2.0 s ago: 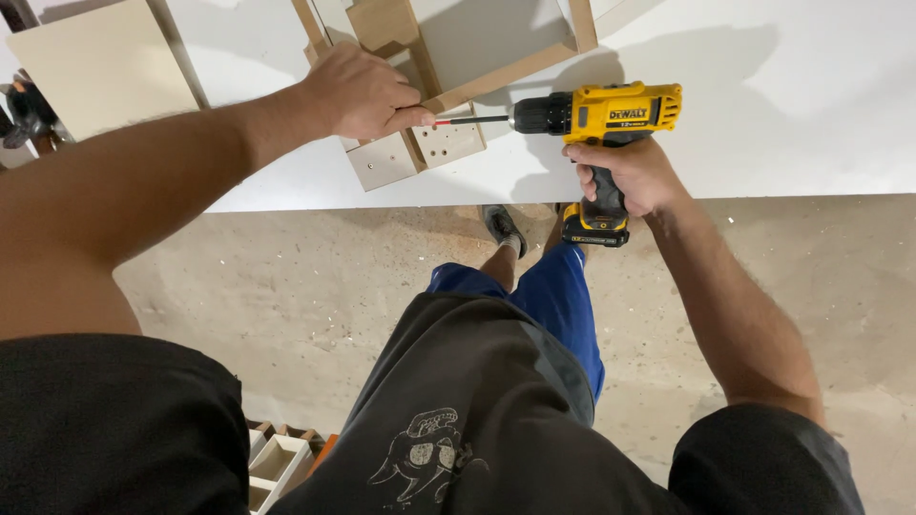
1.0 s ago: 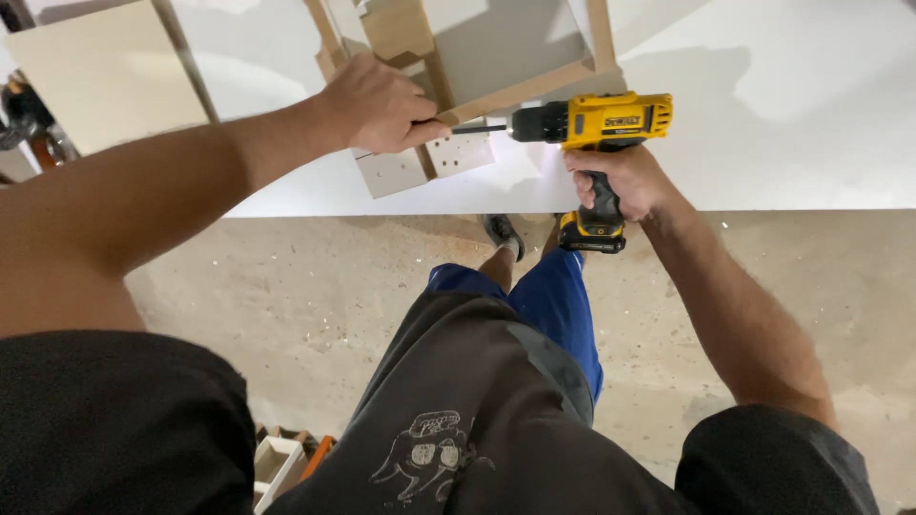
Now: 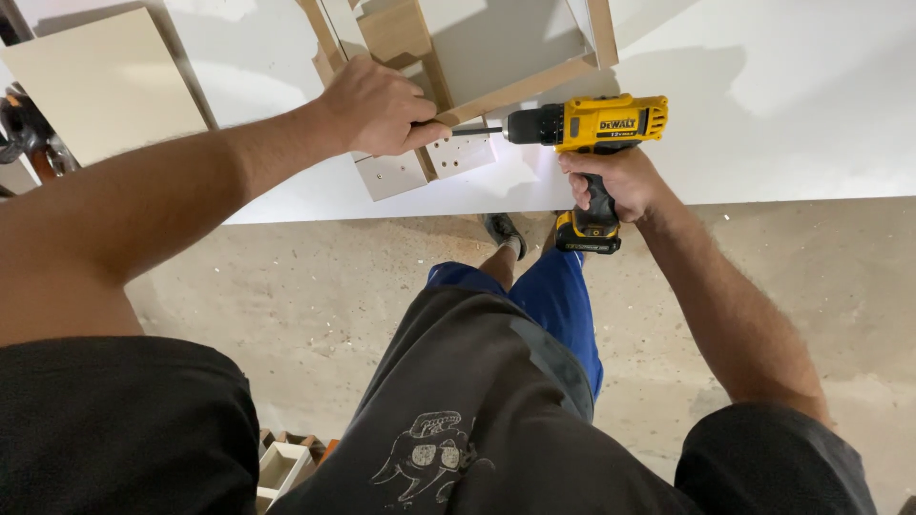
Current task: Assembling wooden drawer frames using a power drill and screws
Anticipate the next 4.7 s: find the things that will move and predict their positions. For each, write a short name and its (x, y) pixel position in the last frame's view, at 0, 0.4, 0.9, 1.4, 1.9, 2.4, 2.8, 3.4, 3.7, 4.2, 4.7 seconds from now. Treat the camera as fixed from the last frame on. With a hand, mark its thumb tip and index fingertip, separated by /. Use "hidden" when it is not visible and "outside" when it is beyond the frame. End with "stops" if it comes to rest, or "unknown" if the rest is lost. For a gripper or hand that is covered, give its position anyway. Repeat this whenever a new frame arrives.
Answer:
yellow DeWalt cordless drill: (595, 134) (594, 134) (591, 139) (576, 235) (751, 289) (795, 295) (736, 323) (615, 380) (606, 378) (631, 233) (621, 161)
white wooden drawer frame: (462, 29) (461, 29) (459, 32) (452, 1) outside outside outside outside outside outside outside
small screw: hidden hidden hidden outside hidden hidden hidden (359, 393) (371, 376) (430, 220) (431, 159)
left hand: (445, 131)/(408, 125) (446, 130)/(406, 127) (444, 134)/(400, 130) (446, 137)/(407, 119) outside outside (522, 245)/(529, 228) (399, 370)/(404, 350) (403, 350)/(406, 336) (398, 169)/(390, 134) (404, 141)/(390, 126)
right hand: (559, 159)/(567, 165) (557, 160)/(565, 165) (555, 161)/(563, 166) (549, 247)/(551, 243) (713, 287)/(704, 274) (747, 293)/(724, 289) (664, 335)/(690, 358) (569, 384)/(585, 403) (561, 378)/(578, 399) (591, 248)/(605, 261) (581, 181)/(581, 183)

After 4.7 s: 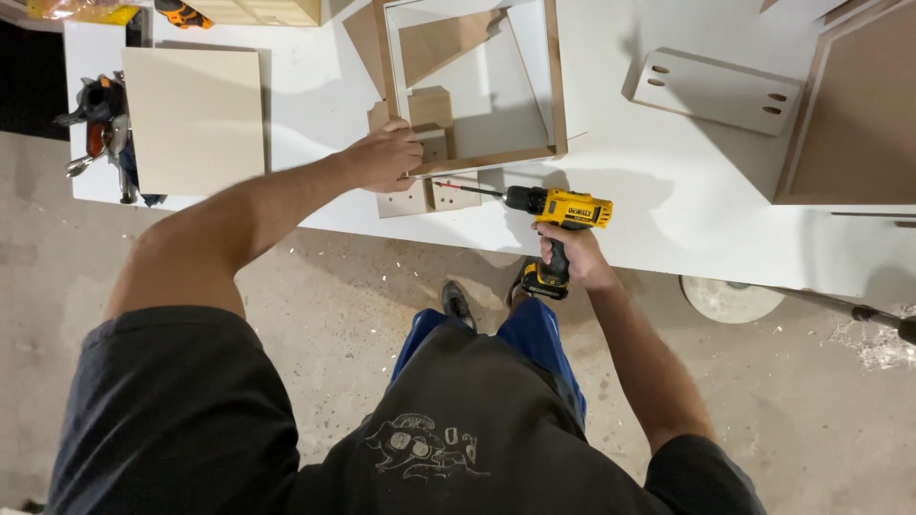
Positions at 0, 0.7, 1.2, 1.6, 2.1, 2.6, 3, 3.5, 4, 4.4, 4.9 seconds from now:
yellow DeWalt cordless drill: (564, 216) (566, 203) (553, 191) (552, 177) (549, 173) (547, 173) (548, 172) (548, 189) (659, 277) (716, 211) (637, 180)
left hand: (413, 180)/(406, 167) (417, 178)/(407, 168) (417, 178)/(409, 166) (413, 174)/(409, 167) (414, 175)/(410, 166) (414, 175)/(412, 166) (411, 176)/(413, 166) (415, 176)/(410, 164) (421, 176)/(410, 163) (416, 174)/(416, 161) (423, 163)/(420, 168)
right hand: (536, 226)/(535, 228) (539, 219)/(536, 220) (530, 212)/(529, 215) (528, 210)/(531, 218) (527, 210)/(531, 218) (525, 211)/(529, 219) (522, 210)/(527, 219) (519, 217)/(525, 221) (610, 257)/(622, 256) (666, 188)/(675, 188) (532, 216)/(541, 196)

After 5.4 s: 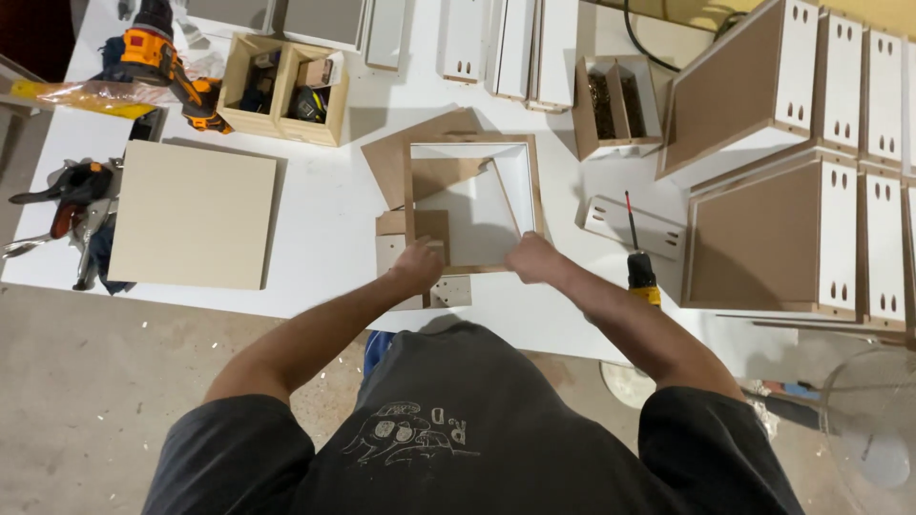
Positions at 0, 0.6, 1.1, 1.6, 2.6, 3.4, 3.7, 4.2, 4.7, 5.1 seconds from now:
yellow DeWalt cordless drill: (643, 282) (643, 282) (643, 282) (643, 282) (643, 282) (643, 282) (643, 282) (643, 282) (642, 309) (667, 318)
white wooden drawer frame: (475, 203) (472, 204) (472, 206) (471, 206) (478, 207) (550, 249) (558, 299) (545, 307) (526, 302) (557, 299)
left hand: (441, 265)/(434, 267) (429, 225)/(394, 224) (407, 227)/(402, 230) (405, 224)/(401, 226) (414, 226)/(407, 224) (463, 225)/(456, 211) (487, 250)/(491, 239) (491, 258)/(499, 242) (481, 259)/(474, 267) (496, 217)/(506, 209)
right hand: (520, 270)/(520, 266) (434, 269)/(435, 262) (436, 283)/(441, 282) (434, 286)/(433, 276) (422, 282)/(432, 278) (578, 303)/(638, 270) (578, 361)/(642, 342) (564, 385)/(625, 342) (607, 318)/(628, 310) (643, 321)/(642, 311)

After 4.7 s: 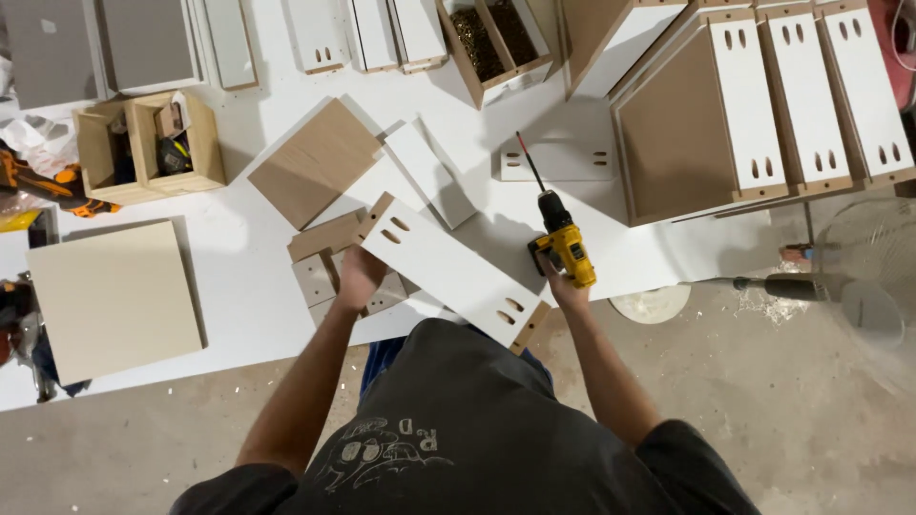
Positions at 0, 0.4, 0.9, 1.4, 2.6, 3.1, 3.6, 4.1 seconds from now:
yellow DeWalt cordless drill: (564, 246) (572, 255) (546, 318) (535, 312) (531, 306) (531, 304) (537, 313) (522, 317)
left hand: (389, 248)/(385, 258) (347, 214)/(362, 199) (394, 212)/(407, 210) (394, 209)/(395, 218) (393, 201)/(382, 214) (393, 204)/(385, 215) (402, 202)/(404, 210) (403, 201)/(407, 211)
right hand: (541, 263)/(560, 248) (559, 261)/(559, 251) (540, 296)/(524, 277) (532, 285)/(513, 273) (527, 270)/(519, 270) (525, 274)/(517, 270) (530, 279)/(512, 271) (519, 281)/(499, 278)

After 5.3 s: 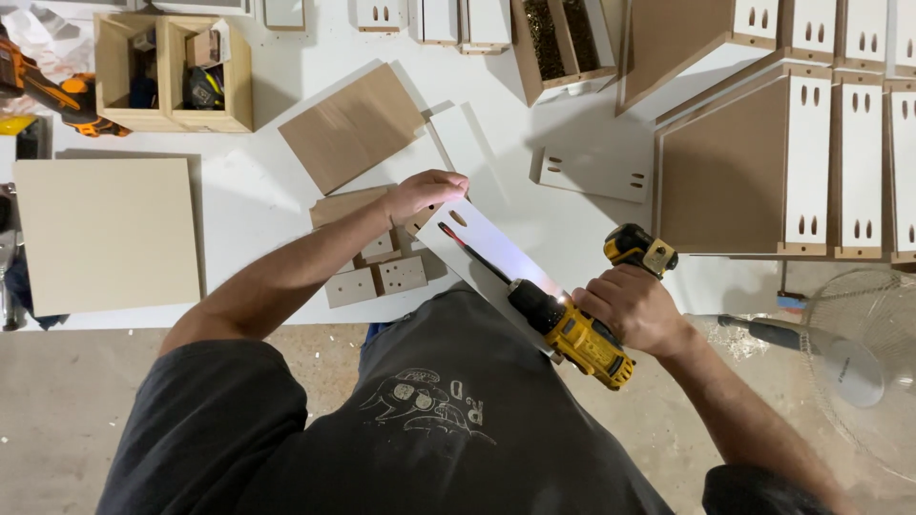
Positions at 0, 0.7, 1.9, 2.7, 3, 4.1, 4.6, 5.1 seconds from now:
yellow DeWalt cordless drill: (585, 330) (662, 343) (649, 343) (603, 369) (575, 354) (559, 327) (579, 331) (572, 315)
white wooden drawer frame: (487, 269) (506, 280) (481, 231) (479, 255) (481, 258) (479, 244) stops
left hand: (460, 193)/(446, 205) (464, 211)/(465, 207) (468, 226)/(453, 209) (475, 249)/(468, 235) (422, 190)/(439, 197) (425, 193)/(439, 204) (419, 193)/(428, 213) (439, 125)/(442, 148)
right hand: (577, 301)/(572, 296) (655, 327)/(660, 298) (630, 331)/(656, 331) (598, 353)/(598, 321) (584, 324)/(567, 302) (559, 292)/(566, 293) (585, 302)/(566, 280) (579, 283)/(559, 267)

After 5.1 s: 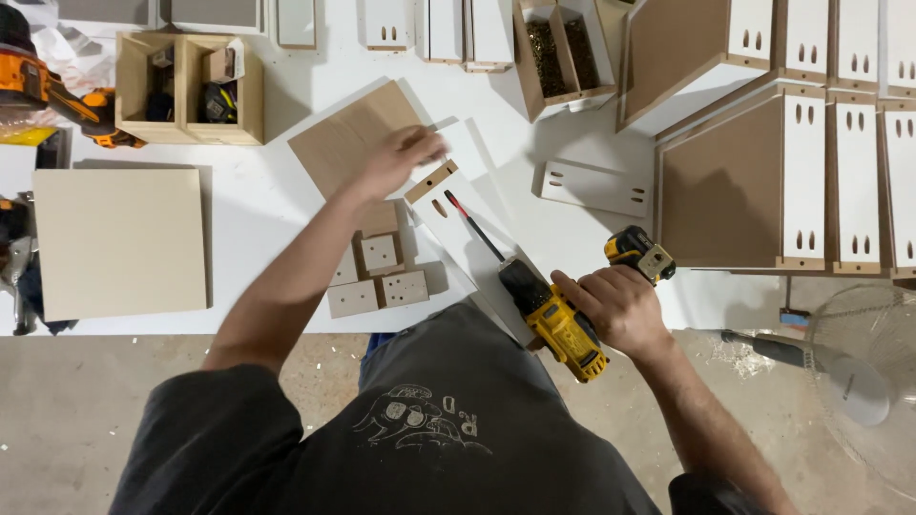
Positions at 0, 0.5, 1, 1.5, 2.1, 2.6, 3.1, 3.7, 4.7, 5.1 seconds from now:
yellow DeWalt cordless drill: (564, 320) (575, 315) (572, 313) (572, 316) (571, 320) (626, 274) (598, 272) stops
white wooden drawer frame: (471, 250) (472, 255) (472, 255) (474, 258) (472, 257) (492, 254) (496, 248) (495, 246) (496, 253) (492, 261)
left hand: (437, 136)/(440, 158) (473, 158)/(475, 179) (468, 165)/(467, 188) (469, 168)/(468, 192) (475, 163)/(473, 183) (449, 178)/(457, 168) (450, 171)/(457, 161) (436, 153)/(449, 176) (413, 169)/(414, 182) (411, 197)/(413, 211)
right hand: (572, 290)/(553, 274) (580, 284)/(560, 274) (573, 286)/(561, 277) (573, 287)/(564, 276) (576, 286)/(563, 275) (594, 266)/(609, 262) (582, 271)/(586, 267) (558, 314)/(578, 305) (536, 279)/(539, 266) (537, 292)/(539, 278)

